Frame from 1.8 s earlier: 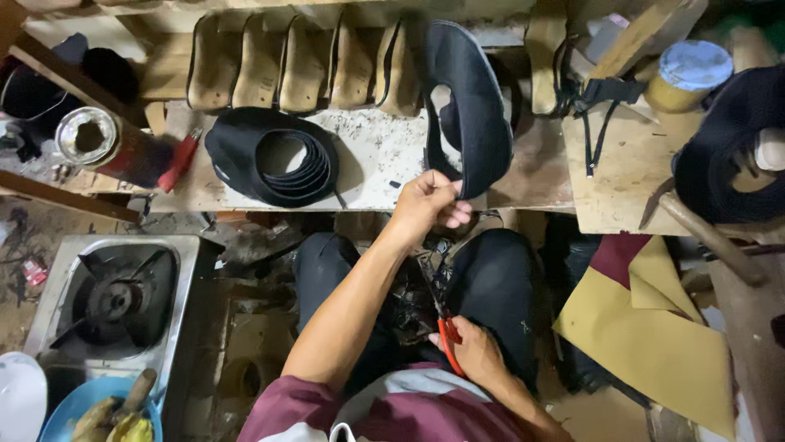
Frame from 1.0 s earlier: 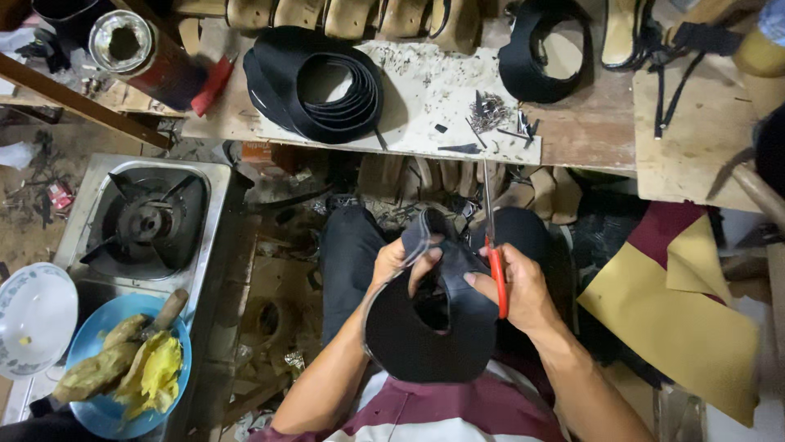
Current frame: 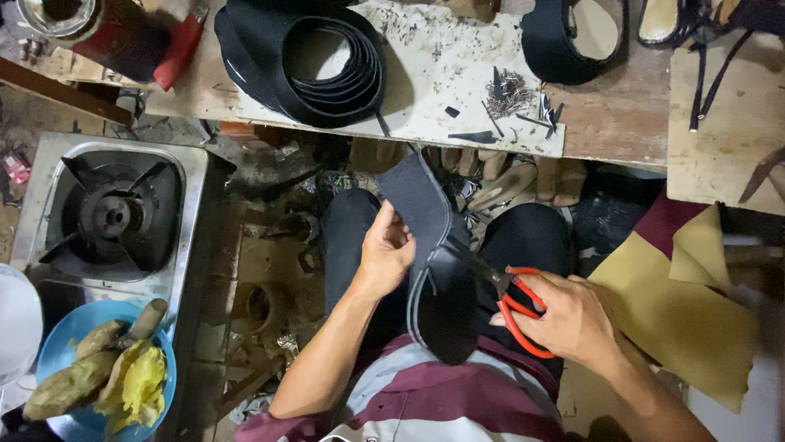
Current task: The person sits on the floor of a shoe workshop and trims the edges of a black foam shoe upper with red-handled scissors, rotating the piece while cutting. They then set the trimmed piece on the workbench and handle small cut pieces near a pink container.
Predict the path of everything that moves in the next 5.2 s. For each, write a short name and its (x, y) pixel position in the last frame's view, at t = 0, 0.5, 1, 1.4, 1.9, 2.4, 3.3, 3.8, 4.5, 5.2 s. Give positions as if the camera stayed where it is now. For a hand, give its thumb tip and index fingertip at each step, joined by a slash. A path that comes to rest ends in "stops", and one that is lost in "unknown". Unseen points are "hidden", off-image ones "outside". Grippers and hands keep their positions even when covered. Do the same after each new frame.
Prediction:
red-handled scissors: (502, 285) (518, 273) (535, 268) (539, 269) (533, 274) (499, 279) (491, 280) (502, 266) (509, 294) (504, 285)
black foam shoe upper: (435, 258) (414, 248) (388, 240) (386, 229) (398, 249) (438, 263) (433, 274) (449, 297) (400, 278) (423, 304)
left hand: (425, 239)/(408, 187) (421, 249)/(412, 184) (429, 245)/(435, 191) (422, 248)/(425, 184) (428, 244)/(419, 190) (449, 256)/(432, 188) (448, 261)/(437, 198) (455, 261)/(453, 230) (419, 248)/(404, 238) (434, 268)/(427, 231)
right hand: (500, 321)/(519, 281) (514, 308)/(536, 267) (534, 301)/(556, 256) (538, 306)/(559, 254) (535, 312)/(552, 267) (493, 303)/(509, 269) (491, 300)/(493, 286) (477, 305)/(484, 289) (502, 334)/(519, 288) (505, 323)/(517, 275)

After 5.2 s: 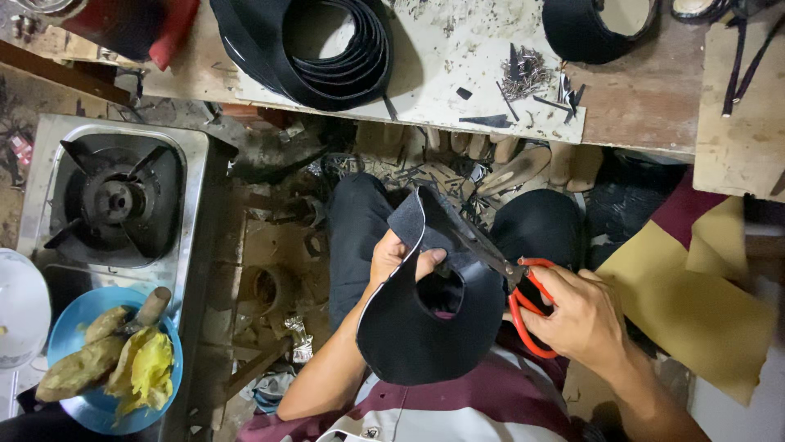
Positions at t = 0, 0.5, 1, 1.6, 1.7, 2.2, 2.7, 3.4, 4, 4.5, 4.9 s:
red-handled scissors: (513, 275) (511, 275) (509, 274) (511, 275) (513, 274) (514, 267) (521, 266) (530, 266) (498, 248) (583, 219) (585, 220)
black foam shoe upper: (429, 292) (426, 292) (423, 299) (422, 276) (424, 266) (414, 258) (410, 254) (415, 268) (462, 281) (399, 259) (478, 295)
left hand: (441, 256)/(435, 218) (442, 256)/(441, 220) (445, 261)/(435, 221) (436, 261)/(426, 198) (446, 266)/(428, 199) (436, 272)/(413, 280) (432, 276)/(409, 280) (426, 276)/(421, 217) (453, 256)/(448, 209) (419, 232)/(408, 199) (460, 280)/(473, 262)
right hand: (512, 313)/(527, 265) (511, 312)/(523, 267) (508, 304)/(521, 263) (511, 306)/(526, 268) (514, 305)/(530, 271) (512, 300)/(535, 259) (515, 299)/(543, 257) (536, 303)/(552, 261) (479, 274)/(509, 242) (541, 245)/(562, 226) (525, 253)/(528, 246)

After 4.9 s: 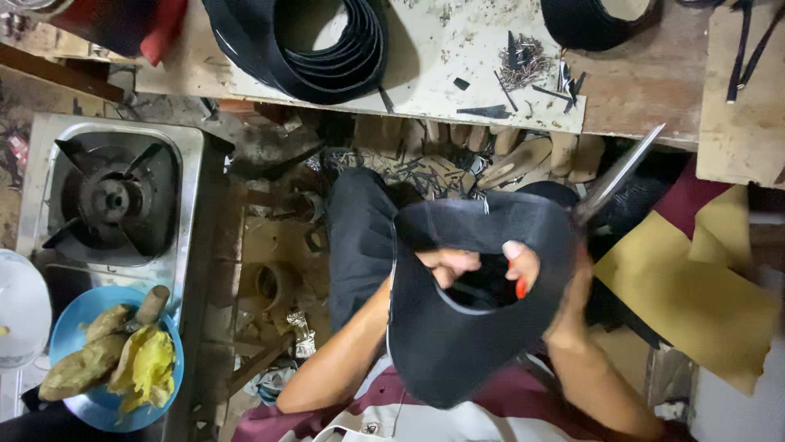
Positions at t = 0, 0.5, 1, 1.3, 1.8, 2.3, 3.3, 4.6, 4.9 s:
red-handled scissors: (586, 211) (518, 194) (513, 226) (503, 272) (512, 271) (507, 264) (510, 267) (493, 261) (494, 262)
black foam shoe upper: (478, 289) (444, 290) (437, 278) (424, 268) (421, 274) (423, 285) (410, 287) (387, 262) (390, 263)
left hand: (460, 273)/(473, 255) (443, 231)/(454, 224) (449, 239)/(440, 207) (424, 226)/(416, 199) (439, 238)/(426, 200) (444, 247)/(422, 197) (421, 225)/(431, 204) (424, 238)/(403, 190) (425, 240)/(402, 193)
right hand: (526, 245)/(529, 238) (495, 239)/(506, 213) (492, 262)/(508, 239) (500, 305)/(519, 271) (501, 305)/(532, 277) (496, 299)/(526, 261) (506, 298)/(531, 267) (483, 295)/(513, 256) (485, 298)/(505, 273)

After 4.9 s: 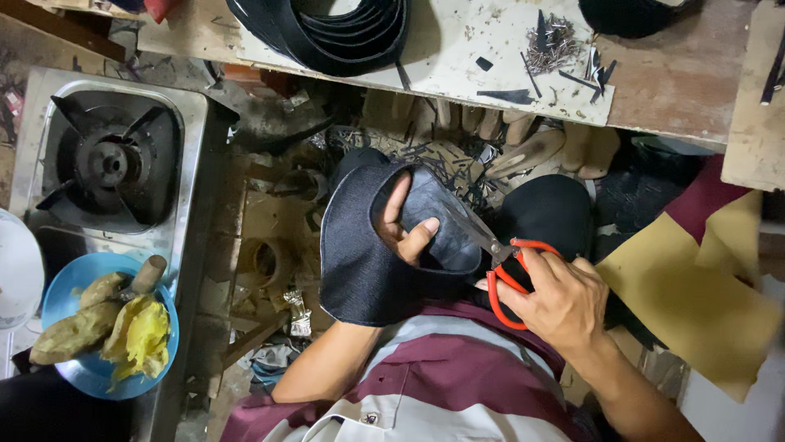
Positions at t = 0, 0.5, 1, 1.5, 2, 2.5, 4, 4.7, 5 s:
red-handled scissors: (499, 254) (502, 257) (503, 253) (527, 291) (542, 248) (594, 240) (601, 216) (565, 227) (561, 220)
black foam shoe upper: (392, 248) (389, 249) (392, 257) (389, 243) (462, 299) (568, 334) (449, 144) outside outside
left hand: (431, 227)/(410, 177) (434, 229)/(410, 178) (439, 236)/(417, 187) (437, 229)/(419, 180) (412, 227)/(374, 172) (416, 249)/(451, 231) (445, 285)/(466, 263) (414, 105)/(400, 32) (567, 115)/(589, 52)
right hand: (487, 289)/(510, 266) (492, 287)/(515, 261) (498, 279)/(516, 261) (493, 293)/(516, 261) (528, 303)/(501, 273) (620, 258)/(577, 282) (545, 232)/(558, 211) (525, 242)/(538, 228) (523, 235)/(537, 225)

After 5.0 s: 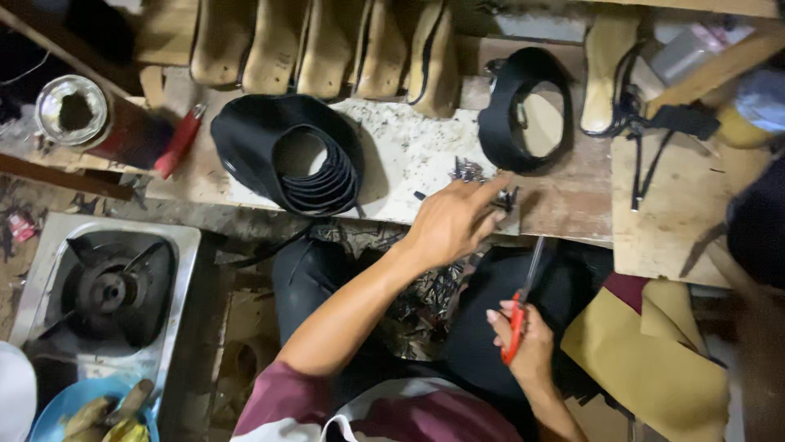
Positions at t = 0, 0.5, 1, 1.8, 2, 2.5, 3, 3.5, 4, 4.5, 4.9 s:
red-handled scissors: (521, 300) (502, 308) (496, 262) (487, 296) (485, 311) (479, 303) (482, 304) (494, 305) (533, 283) (489, 252) (488, 275)
black foam shoe upper: (526, 110) (546, 122) (450, 315) (411, 312) (406, 308) (399, 311) (405, 314) (397, 301) (414, 316) (424, 342) (412, 332)
left hand: (497, 221)/(504, 175) (479, 188)/(478, 194) (434, 262)/(441, 246) (411, 269)/(408, 246) (411, 269)/(405, 240) (417, 281)/(417, 252) (423, 284)/(421, 251) (415, 279)/(404, 231) (433, 300)/(431, 276) (434, 312)/(445, 298) (423, 284)/(419, 260)
right hand: (490, 316)/(502, 306) (479, 319)/(492, 308) (468, 289)/(486, 275) (472, 326)/(491, 299) (473, 346)/(497, 311) (470, 339)/(492, 300) (471, 339)/(493, 314) (488, 322)/(496, 303) (476, 308)/(499, 278) (478, 299)/(479, 264) (459, 318)/(470, 293)

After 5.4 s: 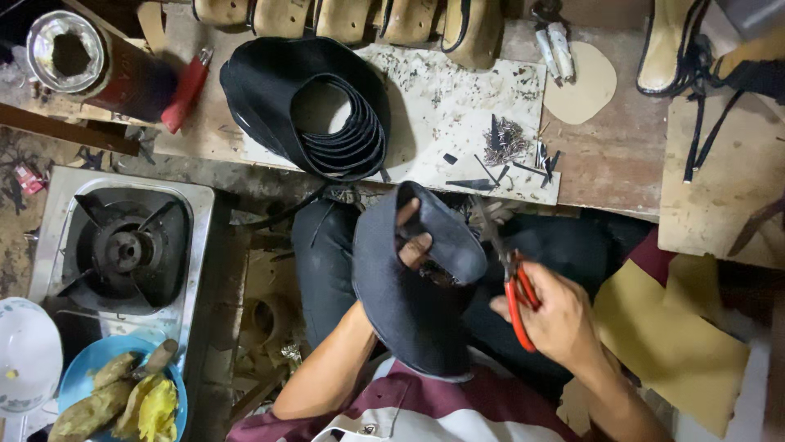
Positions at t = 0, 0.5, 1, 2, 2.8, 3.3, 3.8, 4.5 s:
red-handled scissors: (509, 265) (513, 282) (508, 278) (502, 282) (491, 270) (491, 271) (489, 268) (509, 258)
black foam shoe upper: (415, 277) (409, 281) (419, 292) (400, 290) (392, 282) (391, 281) (390, 284) (381, 278)
left hand: (433, 239)/(422, 204) (426, 237)/(414, 200) (432, 249)/(422, 207) (421, 230)/(425, 215) (425, 239)/(409, 200) (422, 245)/(408, 203) (431, 255)/(418, 210) (429, 249)/(410, 204)
right hand: (493, 301)/(514, 272) (501, 316)/(533, 288) (496, 313)/(531, 281) (496, 314)/(510, 301) (481, 303)/(508, 270) (483, 300)/(509, 269) (483, 299)/(507, 274) (493, 287)/(503, 268)

